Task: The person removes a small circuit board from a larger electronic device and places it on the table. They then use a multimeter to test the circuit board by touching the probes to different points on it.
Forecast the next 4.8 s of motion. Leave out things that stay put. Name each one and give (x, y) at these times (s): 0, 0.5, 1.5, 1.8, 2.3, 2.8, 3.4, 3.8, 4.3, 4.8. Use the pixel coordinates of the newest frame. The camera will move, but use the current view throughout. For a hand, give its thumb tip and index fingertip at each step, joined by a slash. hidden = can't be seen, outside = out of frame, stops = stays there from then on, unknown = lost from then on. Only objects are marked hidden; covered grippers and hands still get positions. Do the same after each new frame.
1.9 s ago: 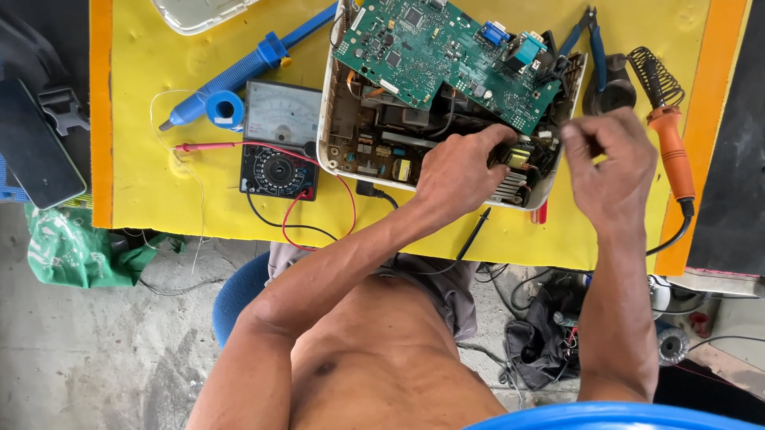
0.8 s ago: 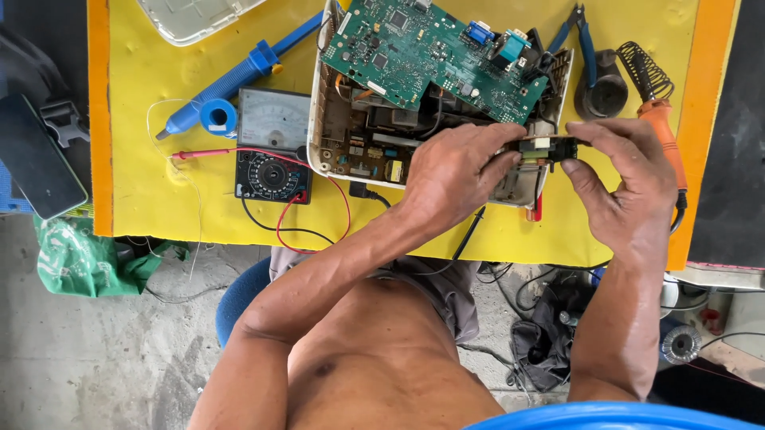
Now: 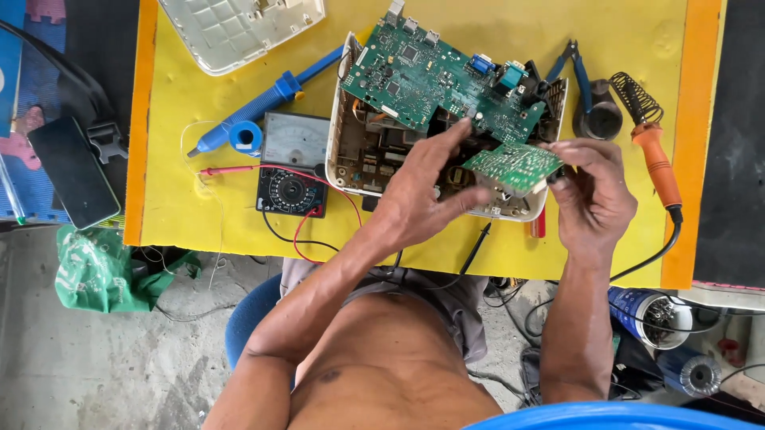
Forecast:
small green circuit board: (514, 167) (488, 172) (446, 120) (484, 126) (504, 116) (489, 109) (440, 96) (435, 93) (420, 125) (427, 158)
left hand: (486, 199)/(468, 118) (489, 213)/(495, 138) (465, 125)/(438, 94) (484, 112)/(456, 100) (443, 122)/(461, 97) (430, 123)/(443, 100) (383, 110)/(393, 83) (400, 132)/(376, 38) (395, 104)/(385, 104) (440, 126)/(403, 111)
right hand: (555, 176)/(565, 154) (563, 160)/(557, 135) (498, 190)/(517, 138) (483, 185)/(510, 129) (565, 138)/(540, 151) (547, 119)/(536, 97) (499, 96)/(490, 68) (498, 75)/(484, 90) (482, 147)/(478, 123) (436, 194)/(450, 171)

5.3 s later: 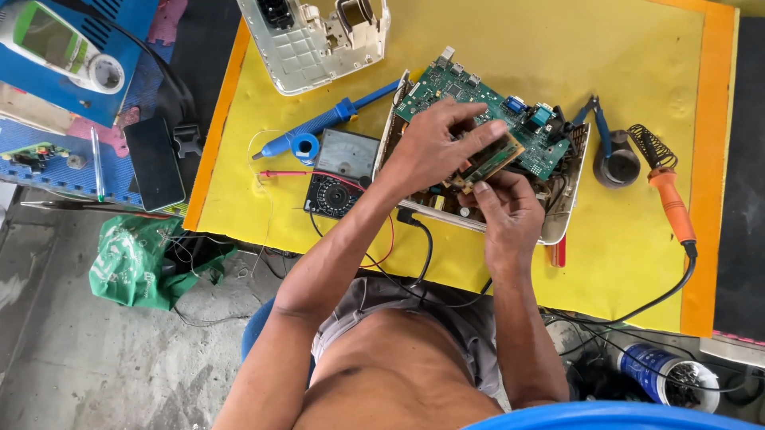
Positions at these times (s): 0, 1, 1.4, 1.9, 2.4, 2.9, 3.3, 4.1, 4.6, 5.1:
small green circuit board: (488, 156) (429, 83) (428, 73) (443, 92) (513, 137) (525, 168) (487, 193) (457, 180) (452, 176) (439, 164)
left hand: (500, 127)/(482, 109) (422, 103)/(409, 73) (421, 90)/(406, 64) (438, 116)/(419, 74) (502, 163)/(510, 105) (508, 189)/(519, 138) (447, 174)/(454, 162) (429, 191)/(438, 173) (421, 182)/(430, 171) (403, 174)/(413, 159)
right hand: (478, 185)/(483, 177) (517, 170)/(574, 106) (526, 162)/(567, 106) (529, 155)/(556, 97) (529, 174)/(553, 110) (528, 197)/(537, 165) (494, 216)/(503, 190) (465, 200)/(476, 178) (467, 197)/(473, 174) (456, 182)/(461, 156)

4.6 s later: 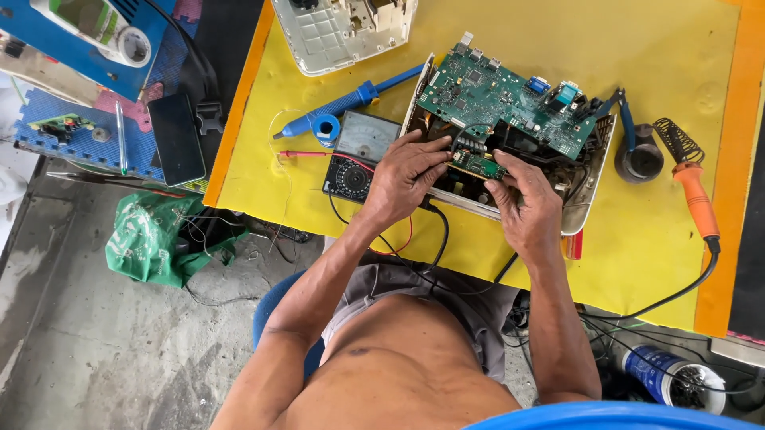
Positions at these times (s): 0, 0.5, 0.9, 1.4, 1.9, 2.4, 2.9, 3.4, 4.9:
small green circuit board: (476, 159) (465, 145) (458, 121) (432, 141) (455, 174) (456, 178) (453, 185) (452, 189) (462, 186)
left hand: (445, 163)/(454, 153) (428, 153)/(439, 139) (423, 128)/(431, 114) (404, 149)/(404, 120) (433, 179)/(438, 153) (435, 185)/(435, 152) (344, 208)/(336, 186) (388, 209)/(383, 195) (447, 198)/(476, 144)
right hand: (490, 180)/(498, 156) (481, 163)/(488, 137) (479, 137)/(481, 112) (454, 156)/(454, 132) (472, 192)/(475, 172) (474, 194)/(473, 170) (473, 202)/(470, 180) (472, 206)/(470, 184) (478, 214)/(504, 174)

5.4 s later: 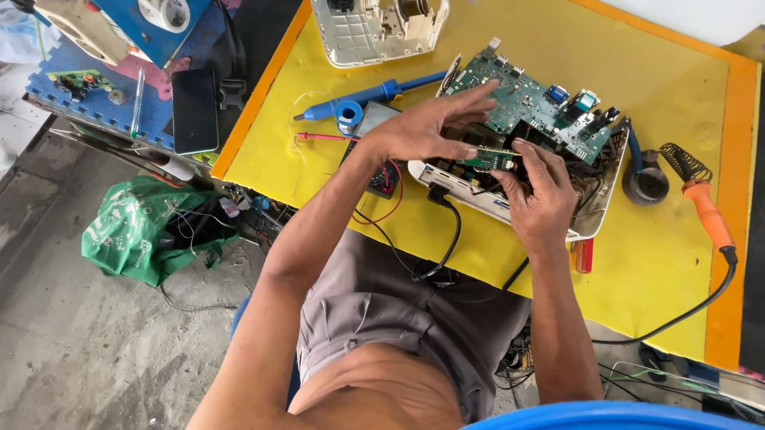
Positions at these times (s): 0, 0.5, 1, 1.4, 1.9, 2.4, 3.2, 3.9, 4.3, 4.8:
small green circuit board: (490, 158) (488, 148) (492, 147) (493, 146) (489, 145) (487, 145) (481, 149) (471, 160) (470, 163) (468, 165)
left hand: (473, 158)/(497, 83) (466, 162)/(488, 96) (473, 156)/(480, 110) (470, 176)/(494, 162) (465, 182)/(490, 163) (462, 183)/(487, 161) (546, 348)/(596, 335) (501, 294)/(510, 288) (444, 267)/(448, 265) (439, 236)/(446, 234)
right hand: (495, 168)/(516, 143) (496, 164)/(518, 141) (500, 164)/(523, 141) (501, 163)/(523, 141) (496, 163)/(519, 142) (492, 162)/(515, 141) (489, 162)/(514, 143) (479, 171)/(497, 149) (482, 180)/(494, 151) (496, 177)/(492, 160)

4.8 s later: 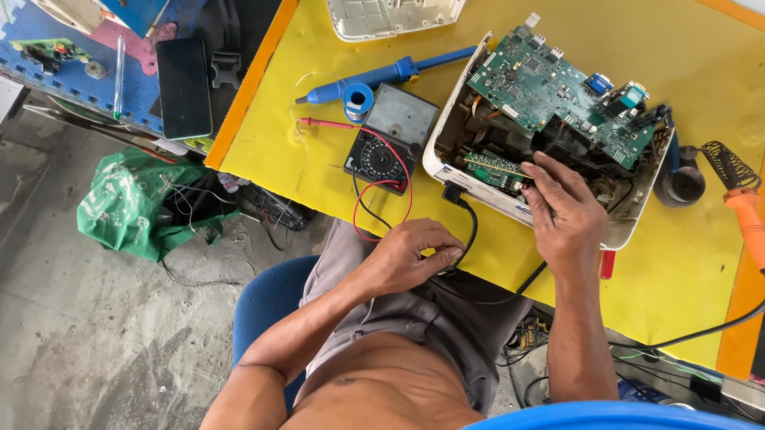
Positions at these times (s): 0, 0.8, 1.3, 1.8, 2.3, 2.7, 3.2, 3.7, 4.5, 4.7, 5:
small green circuit board: (495, 171) (499, 172) (499, 171) (499, 169) (506, 172) (513, 174) (513, 174) (513, 174) (507, 164) (505, 164) (517, 167)
red multimeter probe: (326, 123) (326, 123) (326, 123) (325, 121) (386, 152) (393, 184) (457, 188) (471, 191) (465, 169) (468, 175) (465, 177)
black multimeter probe: (532, 277) (532, 277) (532, 277) (532, 277) (532, 277) (532, 277) (523, 282) (567, 253) (549, 189) (545, 191) (558, 202)
left hand: (459, 250)/(466, 247) (466, 279)/(472, 271) (359, 204)/(369, 186) (338, 127)/(347, 125) (371, 168)/(381, 155) (356, 182)/(372, 179) (447, 199)/(463, 186) (488, 197)/(493, 177) (481, 172)/(486, 156) (483, 179)/(489, 162) (481, 182)/(487, 166)
right hand: (525, 186)/(524, 167) (532, 181)/(534, 163) (524, 182)/(528, 163) (526, 185)/(527, 167) (539, 199)/(536, 161) (565, 267)/(568, 253) (541, 284)/(534, 272) (554, 227)/(563, 213) (536, 161)/(536, 162) (532, 165)/(532, 163) (552, 177)/(555, 147)

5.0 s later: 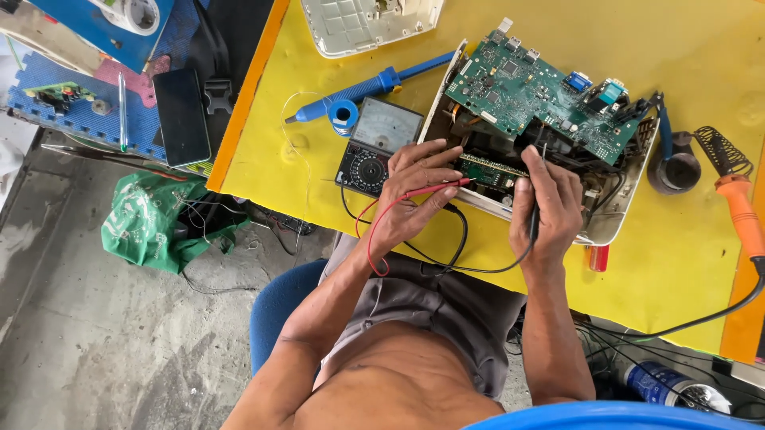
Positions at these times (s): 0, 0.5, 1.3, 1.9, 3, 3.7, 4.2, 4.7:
small green circuit board: (491, 173) (488, 168) (481, 167) (476, 163) (482, 170) (480, 173) (471, 168) (461, 165)
red multimeter probe: (442, 186) (447, 199) (435, 195) (431, 187) (433, 198) (425, 203) (416, 201) (409, 197)
black multimeter probe: (537, 203) (510, 233) (511, 210) (510, 207) (513, 220) (512, 224) (507, 219) (500, 215)
left hand: (458, 190)/(463, 174) (463, 204)/(470, 190) (452, 198)/(459, 183) (448, 190)/(453, 171) (449, 196)/(454, 182) (444, 198)/(450, 186) (435, 198)/(441, 183) (430, 195)/(433, 181)
right hand: (526, 181)/(527, 152) (485, 215)/(489, 203) (493, 193)/(499, 178) (490, 186)/(502, 172) (491, 198)/(494, 192) (487, 202)/(491, 195) (481, 197)/(486, 190) (474, 190)/(480, 181)

